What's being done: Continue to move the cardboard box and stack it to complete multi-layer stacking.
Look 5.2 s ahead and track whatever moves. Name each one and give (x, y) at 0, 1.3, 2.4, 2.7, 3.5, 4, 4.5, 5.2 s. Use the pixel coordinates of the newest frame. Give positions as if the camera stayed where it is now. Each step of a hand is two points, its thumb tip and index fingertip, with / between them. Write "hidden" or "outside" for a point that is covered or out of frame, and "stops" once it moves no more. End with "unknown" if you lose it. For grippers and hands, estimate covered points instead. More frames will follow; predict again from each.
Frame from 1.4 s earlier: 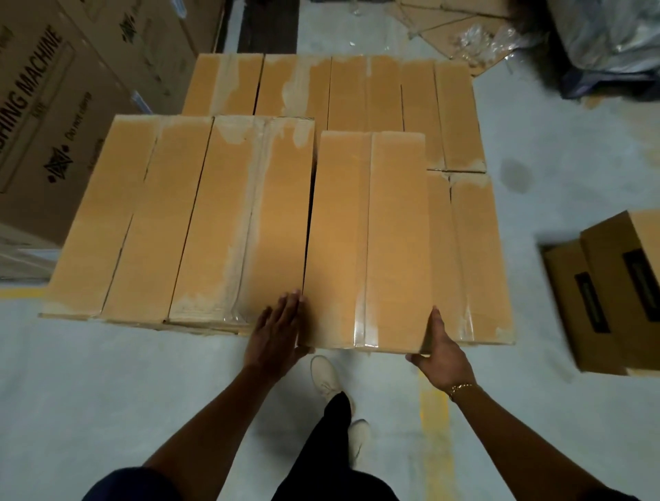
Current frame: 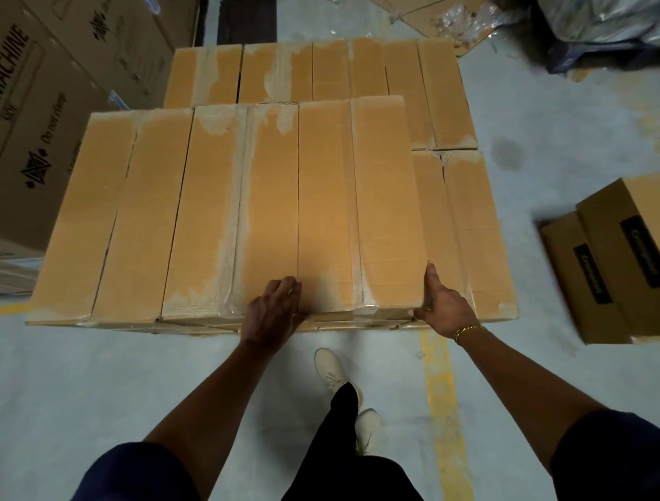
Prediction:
taped brown cardboard box: (358, 204) (355, 204) (337, 208) stops
left hand: (302, 322)/(294, 285) (360, 246)/(341, 221) outside outside outside outside outside outside
right hand: (408, 312)/(431, 261) (454, 268)/(481, 243) outside outside outside outside outside outside

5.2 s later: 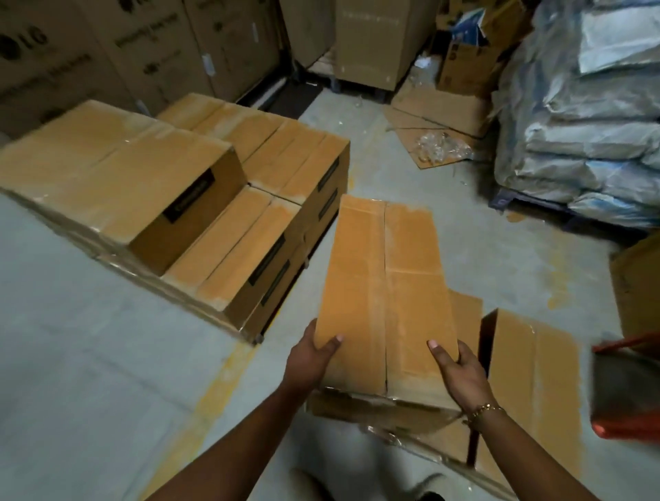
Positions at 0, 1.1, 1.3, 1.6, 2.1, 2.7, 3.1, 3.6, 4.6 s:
taped brown cardboard box: (386, 294) (248, 242) (240, 243) (229, 253) (226, 266) (224, 263) (229, 250) (240, 237) (247, 230)
left hand: (342, 331)/(325, 317) (160, 238)/(156, 237) (143, 234)/(143, 230) (122, 241)/(131, 235) (118, 258)/(125, 253) (75, 293)/(115, 253) (87, 284)/(117, 250) (105, 268)/(120, 244) (115, 257)/(133, 233)
right hand: (430, 339)/(439, 340) (240, 247)/(251, 251) (217, 250)/(227, 254) (188, 264)/(203, 265) (179, 279)/(198, 282) (131, 312)/(189, 284) (141, 297)/(194, 270) (160, 281)/(209, 254) (172, 276)/(216, 253)

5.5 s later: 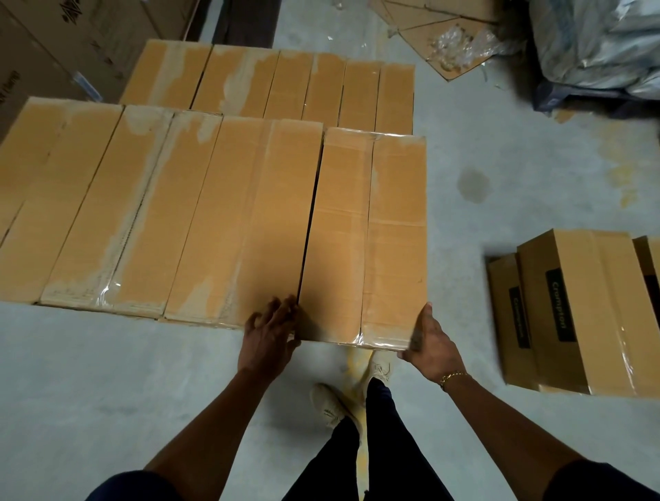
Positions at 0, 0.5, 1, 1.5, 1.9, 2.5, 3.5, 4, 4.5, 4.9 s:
taped brown cardboard box: (366, 233) (364, 238) (348, 241) stops
taped brown cardboard box: (593, 310) (593, 310) (593, 310) (593, 310) (593, 310) (593, 310) (659, 298) outside (652, 147) (599, 60)
left hand: (293, 351)/(296, 315) (296, 350)/(294, 310) (331, 321)/(317, 283) (518, 335)/(484, 300) outside/(654, 347) outside/(645, 309) outside/(657, 309) outside outside/(622, 133) (601, 43)/(580, 30)
right hand: (396, 354)/(429, 301) (394, 358)/(427, 301) (438, 340)/(469, 302) (613, 392)/(630, 365) outside outside outside outside outside outside

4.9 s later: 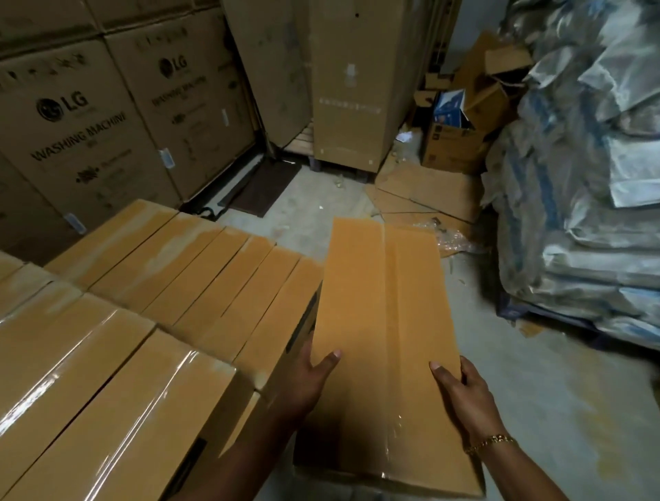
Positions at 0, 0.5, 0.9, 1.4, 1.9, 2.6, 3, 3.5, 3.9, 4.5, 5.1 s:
taped brown cardboard box: (390, 346) (356, 217) (318, 173) (268, 159) (254, 201) (272, 234) (273, 255) (270, 261) (264, 266) (262, 270) (263, 263)
left hand: (337, 350)/(326, 329) (323, 219)/(306, 218) (294, 174)/(279, 178) (266, 159)/(251, 177) (273, 203)/(264, 223) (305, 222)/(305, 238) (307, 238)/(308, 258) (301, 248)/(304, 267) (295, 254)/(299, 273) (294, 254)/(299, 275) (318, 235)/(319, 249)
right hand: (432, 360)/(440, 352) (387, 210)/(396, 208) (344, 161)/(347, 162) (288, 140)/(287, 143) (262, 176)/(255, 181) (261, 212)/(245, 219) (264, 228)/(249, 235) (259, 234)/(249, 244) (252, 240)/(237, 250) (249, 244)/(236, 253) (268, 224)/(258, 233)

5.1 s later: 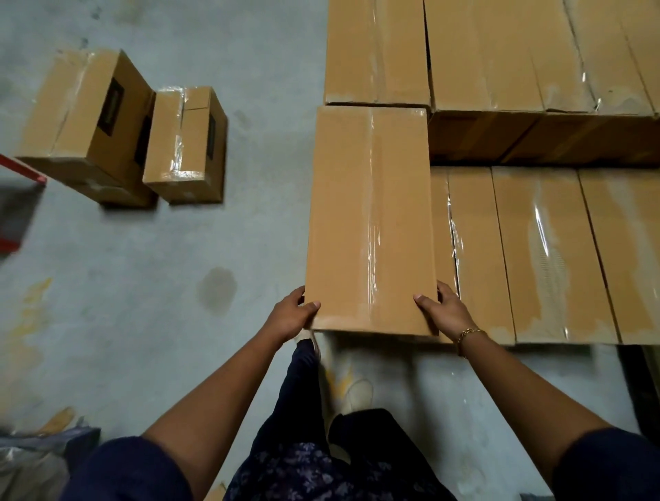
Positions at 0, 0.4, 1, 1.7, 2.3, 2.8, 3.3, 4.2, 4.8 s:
taped brown cardboard box: (371, 215) (370, 216) (372, 218) (376, 222) (380, 223) (378, 222) (376, 223) (339, 174) (339, 174)
left hand: (316, 302)/(311, 288) (313, 316)/(312, 301) (314, 317)/(313, 300) (324, 308)/(309, 298) (327, 312)/(310, 293) (325, 311)/(312, 291) (310, 299)/(287, 278) outside outside
right hand: (415, 295)/(424, 285) (418, 309)/(426, 300) (422, 315)/(431, 302) (418, 302)/(435, 294) (420, 302)/(439, 294) (418, 302)/(437, 293) (409, 291)/(439, 268) (107, 162)/(133, 142) (20, 91)/(51, 91)

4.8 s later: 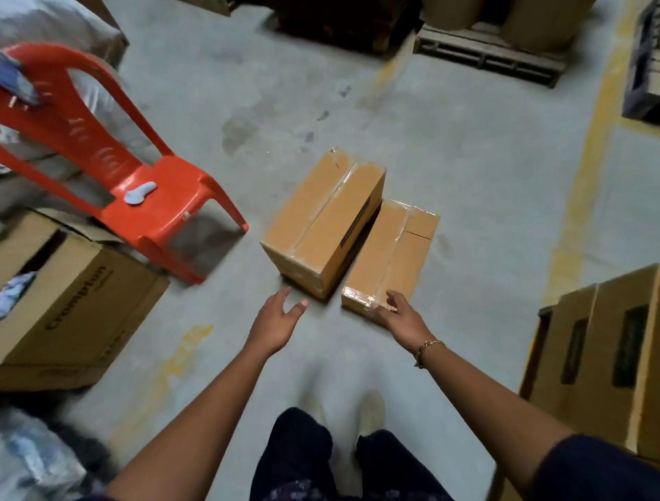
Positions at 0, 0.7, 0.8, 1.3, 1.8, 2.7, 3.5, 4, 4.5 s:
taped brown cardboard box: (325, 215) (326, 208) (329, 210) (342, 197) (428, 237) outside hidden hidden hidden
left hand: (306, 298)/(290, 285) (292, 213)/(277, 210) (291, 218)/(281, 217) (297, 198)/(295, 194) (350, 212)/(356, 198) outside unknown
right hand: (372, 302)/(385, 290) (321, 227)/(339, 240) (321, 233)/(336, 241) (336, 215)/(356, 223) (410, 287)/(443, 297) outside unknown

